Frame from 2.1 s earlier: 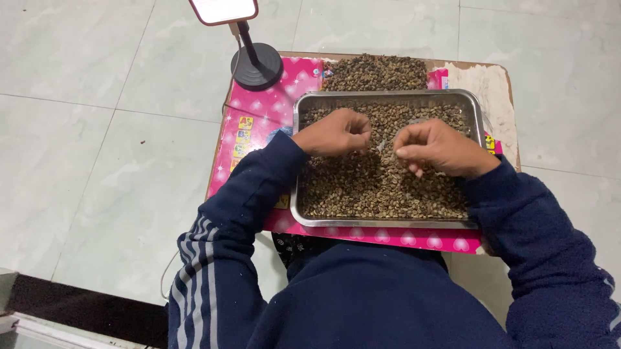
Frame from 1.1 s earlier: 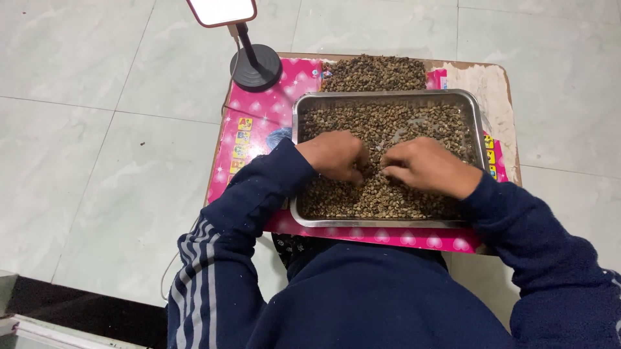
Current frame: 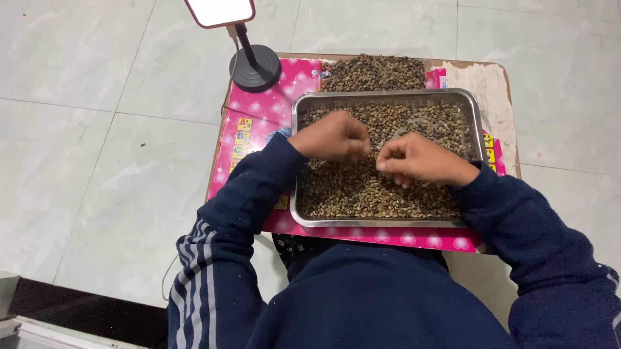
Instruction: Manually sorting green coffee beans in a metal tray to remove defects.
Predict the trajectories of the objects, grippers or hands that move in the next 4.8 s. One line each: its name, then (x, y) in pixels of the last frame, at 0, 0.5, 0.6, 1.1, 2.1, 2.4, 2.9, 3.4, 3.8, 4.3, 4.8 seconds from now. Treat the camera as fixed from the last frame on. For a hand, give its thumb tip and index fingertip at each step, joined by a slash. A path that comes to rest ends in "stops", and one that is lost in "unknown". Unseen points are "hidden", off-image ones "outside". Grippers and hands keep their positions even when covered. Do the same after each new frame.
left hand: (365, 151)/(364, 154) (358, 136)/(354, 138) (354, 145)/(355, 138) (365, 144)/(362, 152) (352, 174)/(346, 173) (356, 166)/(347, 172) (350, 159)/(355, 163) (349, 166)/(345, 168) (304, 87)/(305, 86) outside outside
right hand: (381, 168)/(382, 169) (388, 143)/(384, 132) (381, 143)/(381, 127) (380, 157)/(380, 160) (375, 164)/(375, 164) (380, 163)/(381, 165) (378, 180)/(375, 166) (378, 181)/(377, 170) (380, 176)/(378, 167) (380, 175)/(381, 166) (382, 168)/(385, 161)

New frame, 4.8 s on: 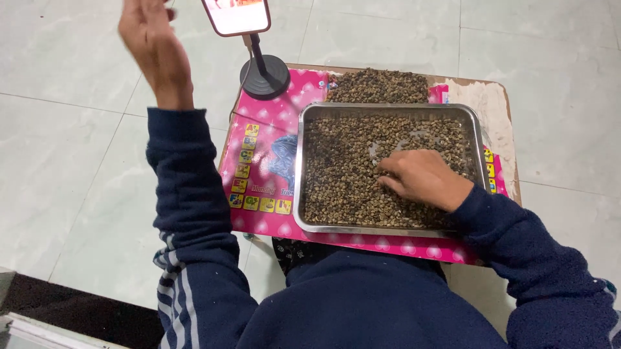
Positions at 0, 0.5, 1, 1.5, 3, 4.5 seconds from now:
left hand: outside (349, 196)/(342, 183) (369, 184)/(370, 172) (380, 160)/(382, 159) (371, 162)/(370, 160) (383, 58)/(377, 56)
right hand: (385, 178)/(388, 171) (381, 182)/(380, 176) (394, 153)/(390, 152) (395, 174)/(396, 172) (391, 160)/(386, 155) (404, 64)/(396, 60)

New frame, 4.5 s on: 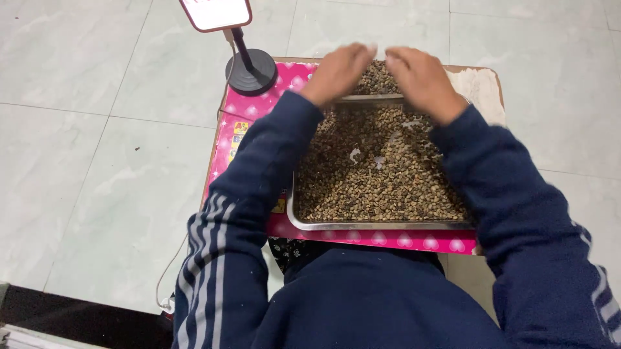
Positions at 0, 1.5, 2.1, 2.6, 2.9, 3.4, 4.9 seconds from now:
left hand: (372, 55)/(366, 54) (354, 132)/(361, 134) (354, 170)/(350, 165) (366, 143)/(359, 154) (365, 144)/(357, 153) (353, 188)/(351, 179) (364, 180)/(357, 183)
right hand: (393, 61)/(386, 57) (388, 136)/(381, 137) (377, 166)/(376, 159) (380, 149)/(385, 162) (383, 154)/(382, 152) (385, 180)/(386, 178) (385, 182)/(385, 179)

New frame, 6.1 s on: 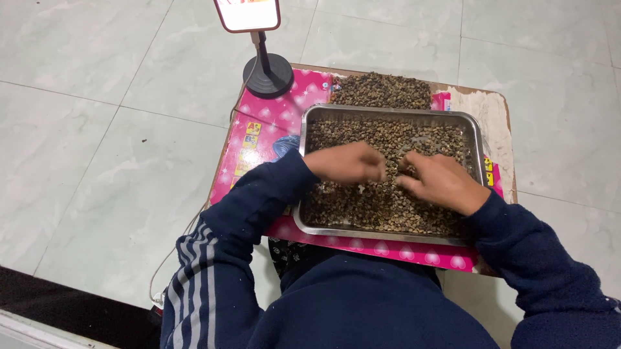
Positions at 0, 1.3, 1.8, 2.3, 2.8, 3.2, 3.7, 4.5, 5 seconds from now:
green coffee beans: (388, 174) (385, 175) (381, 173) (378, 176) (380, 175) (375, 175) (377, 175) (381, 176) (387, 175)
left hand: (381, 173)/(378, 183) (375, 152)/(379, 162) (361, 162)/(359, 160) (362, 165)/(352, 170) (366, 169)/(361, 168) (357, 174)/(347, 172) (354, 187)/(346, 184) (371, 157)/(364, 168) (387, 66)/(372, 92)
right hand: (405, 180)/(408, 172) (407, 167)/(401, 167) (386, 175)/(390, 166) (382, 169)/(389, 178) (389, 162)/(389, 160) (382, 185)/(383, 188) (384, 185)/(386, 189) (387, 177)/(391, 185) (420, 56)/(401, 80)

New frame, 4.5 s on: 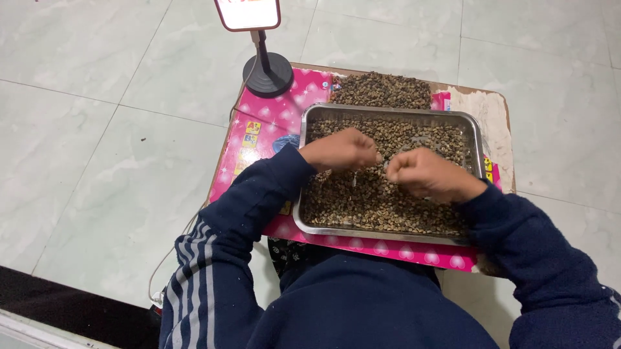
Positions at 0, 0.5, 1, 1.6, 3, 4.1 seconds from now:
left hand: (371, 156)/(364, 167) (388, 65)/(373, 91) (337, 194)/(343, 186) (357, 170)/(360, 168) (360, 157)/(356, 158) (364, 169)/(363, 166)
right hand: (388, 176)/(392, 184) (421, 55)/(401, 78) (421, 190)/(427, 185) (409, 176)/(408, 174) (393, 156)/(396, 155) (388, 173)/(387, 163)

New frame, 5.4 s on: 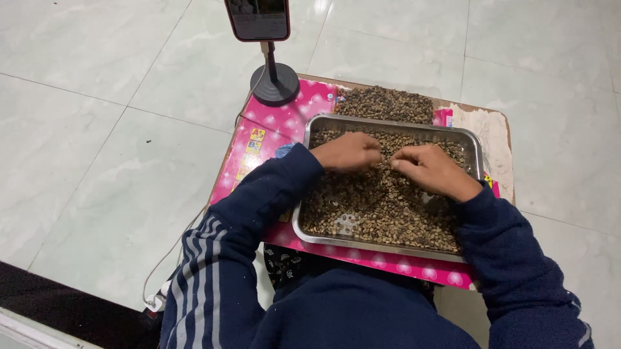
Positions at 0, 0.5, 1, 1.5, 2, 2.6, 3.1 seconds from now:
left hand: (382, 160)/(373, 165) (288, 67)/(296, 59) (246, 5)/outside (210, 30)/(216, 18) (365, 179)/(359, 173) (383, 154)/(375, 160) (367, 178)/(366, 178)
right hand: (399, 164)/(393, 165) (390, 182)/(390, 168) (389, 182)/(391, 171) (391, 176)/(392, 163) (394, 181)/(389, 177) (403, 166)/(398, 164) (394, 183)/(398, 182)

